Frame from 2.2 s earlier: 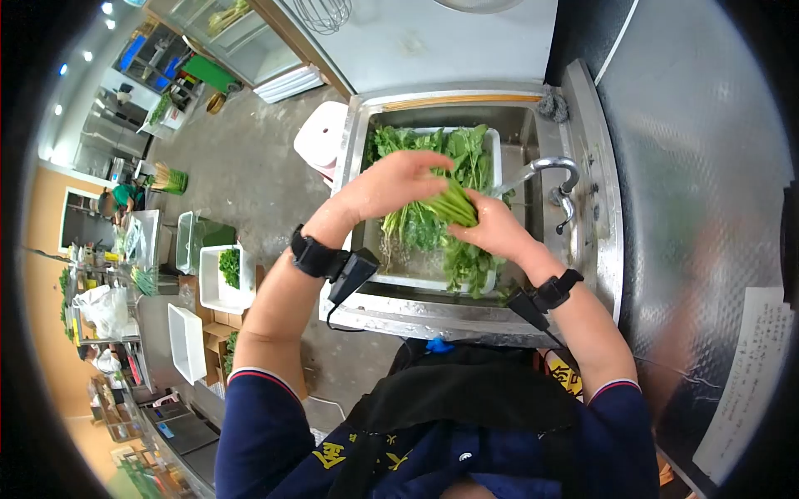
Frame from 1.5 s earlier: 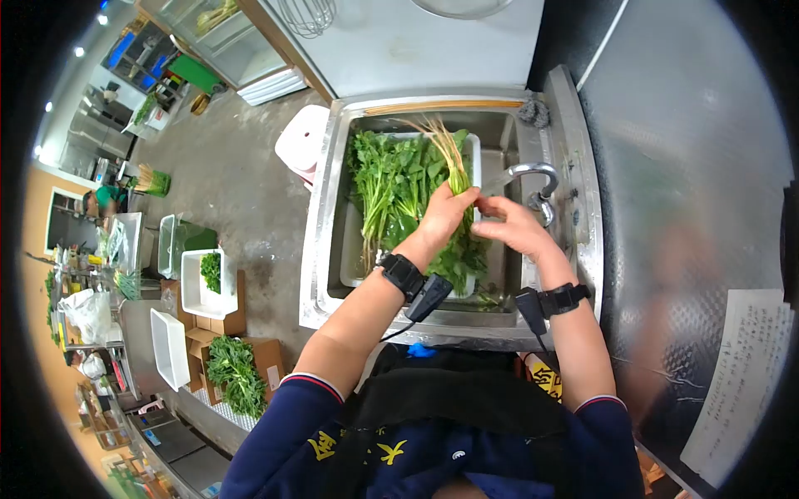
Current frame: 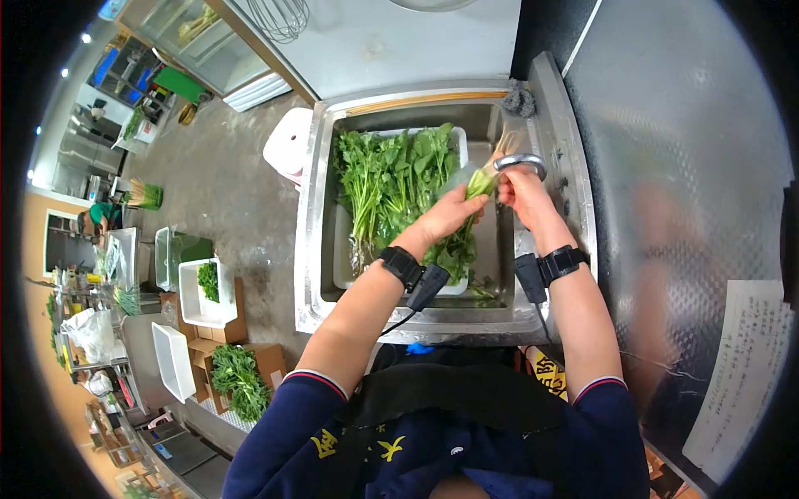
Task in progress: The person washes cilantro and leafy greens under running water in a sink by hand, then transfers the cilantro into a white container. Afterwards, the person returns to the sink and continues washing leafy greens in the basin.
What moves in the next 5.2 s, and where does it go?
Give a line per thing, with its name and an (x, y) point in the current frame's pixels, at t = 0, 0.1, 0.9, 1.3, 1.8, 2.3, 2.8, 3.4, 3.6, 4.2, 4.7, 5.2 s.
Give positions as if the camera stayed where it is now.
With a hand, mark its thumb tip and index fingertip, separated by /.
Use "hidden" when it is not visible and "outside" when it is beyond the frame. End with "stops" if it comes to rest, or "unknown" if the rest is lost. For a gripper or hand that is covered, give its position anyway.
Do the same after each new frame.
cilantro bunch with roots: (472, 197) (471, 193) (442, 200) (436, 207) (445, 202) (459, 196) (433, 193) (464, 191) (442, 206) (370, 220) (174, 291) (150, 333)
left hand: (489, 198)/(484, 196) (482, 191)/(484, 191) (360, 218)/(363, 216) (444, 220)/(417, 175) (444, 213)/(433, 197) (455, 225)/(443, 168) (432, 220)/(414, 174) (469, 207)/(468, 188) (445, 225)/(432, 196) (278, 368)/(262, 355) (220, 378)/(220, 372) (162, 325)/(157, 324)
right hand: (498, 164)/(494, 170) (494, 169)/(488, 174) (486, 160)/(479, 155) (454, 169)/(442, 168) (472, 200)/(467, 183) (504, 171)/(493, 169) (481, 158)/(476, 159) (481, 165)/(475, 161) (450, 171)/(446, 168) (388, 156)/(390, 148) (166, 250)/(170, 240) (137, 328)/(139, 323)

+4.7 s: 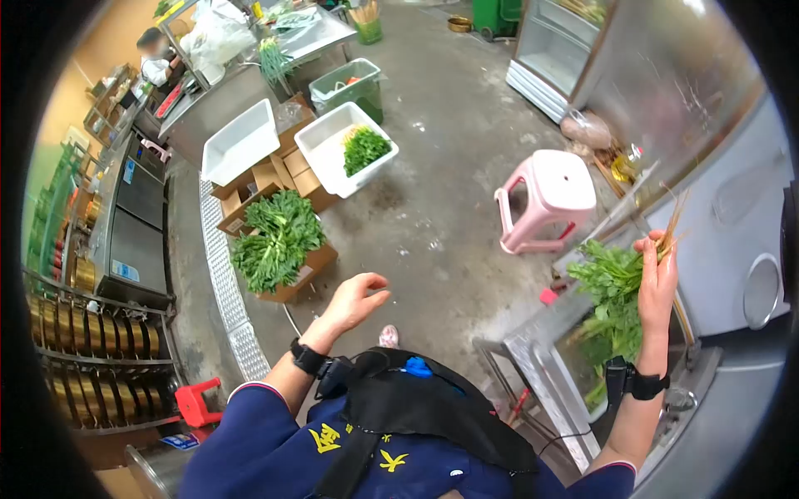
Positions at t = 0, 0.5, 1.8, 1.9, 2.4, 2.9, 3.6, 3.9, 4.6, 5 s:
cilantro bunch with roots: (628, 272) (327, 126) (346, 129) (346, 128) (351, 132) (354, 112) hidden hidden hidden hidden
left hand: (386, 294)/(385, 284) (348, 139)/(335, 127) (349, 153)/(358, 156) (350, 159)/(357, 159) (367, 140)/(360, 142) (369, 124)/(366, 129) (366, 153)/(366, 159) (443, 199)/(441, 203) (585, 333)/(580, 324) (605, 336)/(601, 341)
right hand: (652, 238)/(651, 232) (317, 100)/(322, 99) (347, 136)/(347, 126) (348, 130)/(349, 122) (385, 143)/(389, 143) (407, 128)/(411, 127) (467, 300)/(476, 305) (507, 398)/(514, 398) (566, 488)/(572, 484) (628, 435)/(633, 430)

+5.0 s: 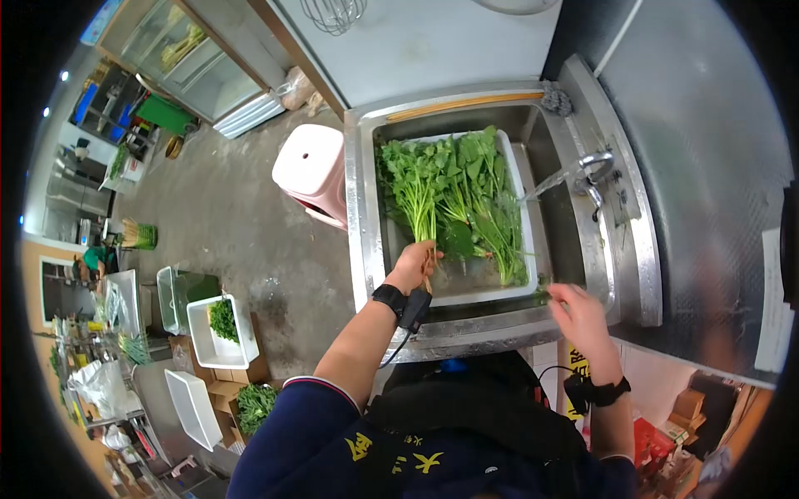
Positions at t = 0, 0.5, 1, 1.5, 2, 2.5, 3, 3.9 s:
cilantro bunch with roots: (419, 202) (451, 241) (520, 221) (550, 218) (548, 229) (542, 230) (531, 234) (541, 216)
left hand: (433, 238)/(435, 246) (410, 269)/(392, 263) (536, 206)/(528, 199) (565, 205)/(563, 208) (557, 200)/(564, 219) (561, 215)/(553, 229) (549, 224)/(543, 240) (555, 196)/(560, 209)
right hand: (557, 298)/(557, 285) (440, 253)/(417, 215) (511, 221)/(511, 202) (554, 177)/(545, 185) (554, 186)/(548, 196) (542, 179)/(534, 194) (548, 159)/(539, 176) (560, 183)/(553, 195)

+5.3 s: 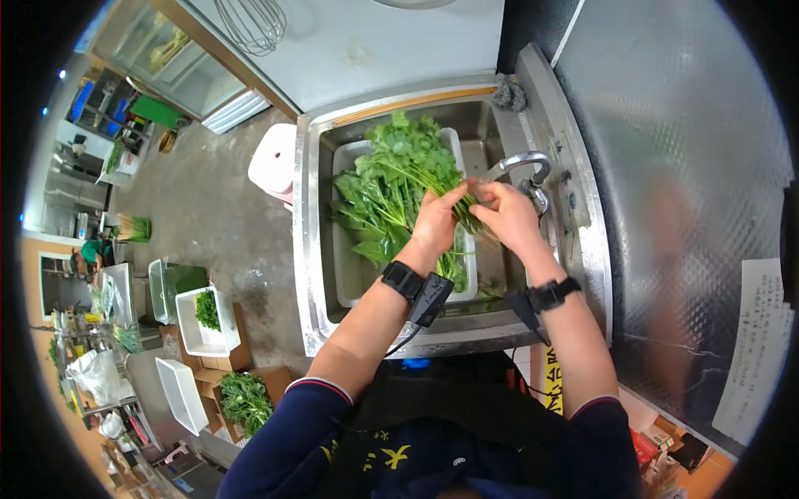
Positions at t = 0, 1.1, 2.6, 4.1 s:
cilantro bunch with roots: (437, 185) (442, 168) (452, 164) (455, 161)
left hand: (460, 181)/(459, 171) (468, 174)/(458, 156) (463, 170)/(457, 155) (471, 167)/(471, 160)
right hand: (480, 200)/(486, 192) (487, 186)/(487, 184) (484, 183)/(487, 182) (477, 186)/(478, 183)

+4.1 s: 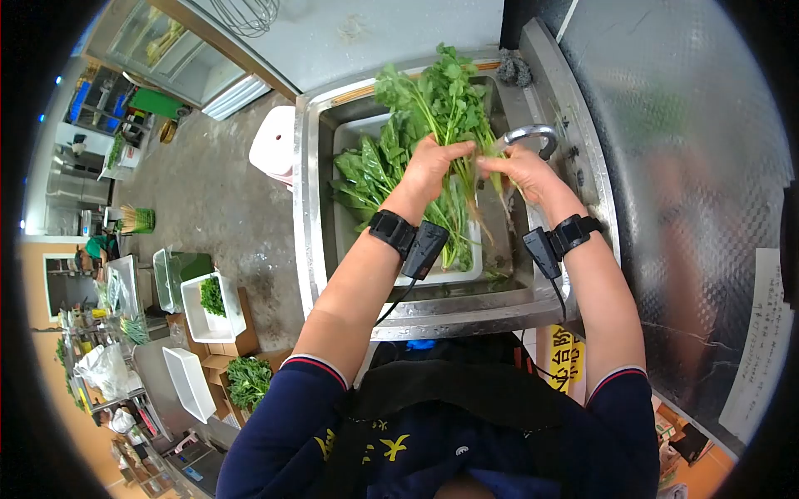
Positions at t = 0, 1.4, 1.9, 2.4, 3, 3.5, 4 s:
right hand: (481, 161)/(482, 159) (488, 159)/(489, 146) (480, 153)/(482, 140) (476, 157)/(480, 148) (472, 170)/(477, 169) (483, 160)/(486, 154) (482, 157)/(485, 150)

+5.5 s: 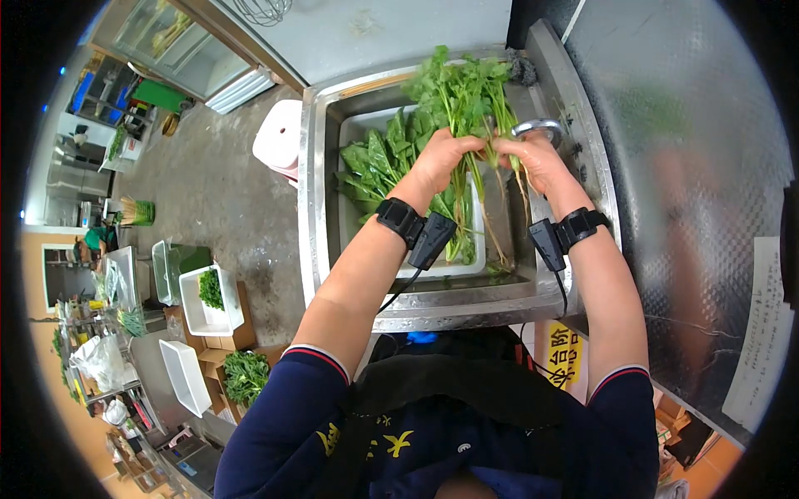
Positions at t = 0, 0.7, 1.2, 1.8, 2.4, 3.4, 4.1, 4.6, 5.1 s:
left hand: (485, 140)/(488, 141) (482, 136)/(483, 135) (487, 154)/(483, 137) (487, 151)/(489, 136) (480, 128)/(479, 132) (468, 120)/(469, 130) (487, 139)/(482, 140) (484, 136)/(481, 137) (482, 150)/(482, 139)
right hand: (495, 140)/(495, 137) (493, 143)/(493, 139) (493, 139)/(493, 133) (493, 141)/(491, 135) (488, 141)/(488, 126) (476, 166)/(481, 156) (493, 148)/(505, 138) (499, 141)/(511, 131) (493, 145)/(502, 136)

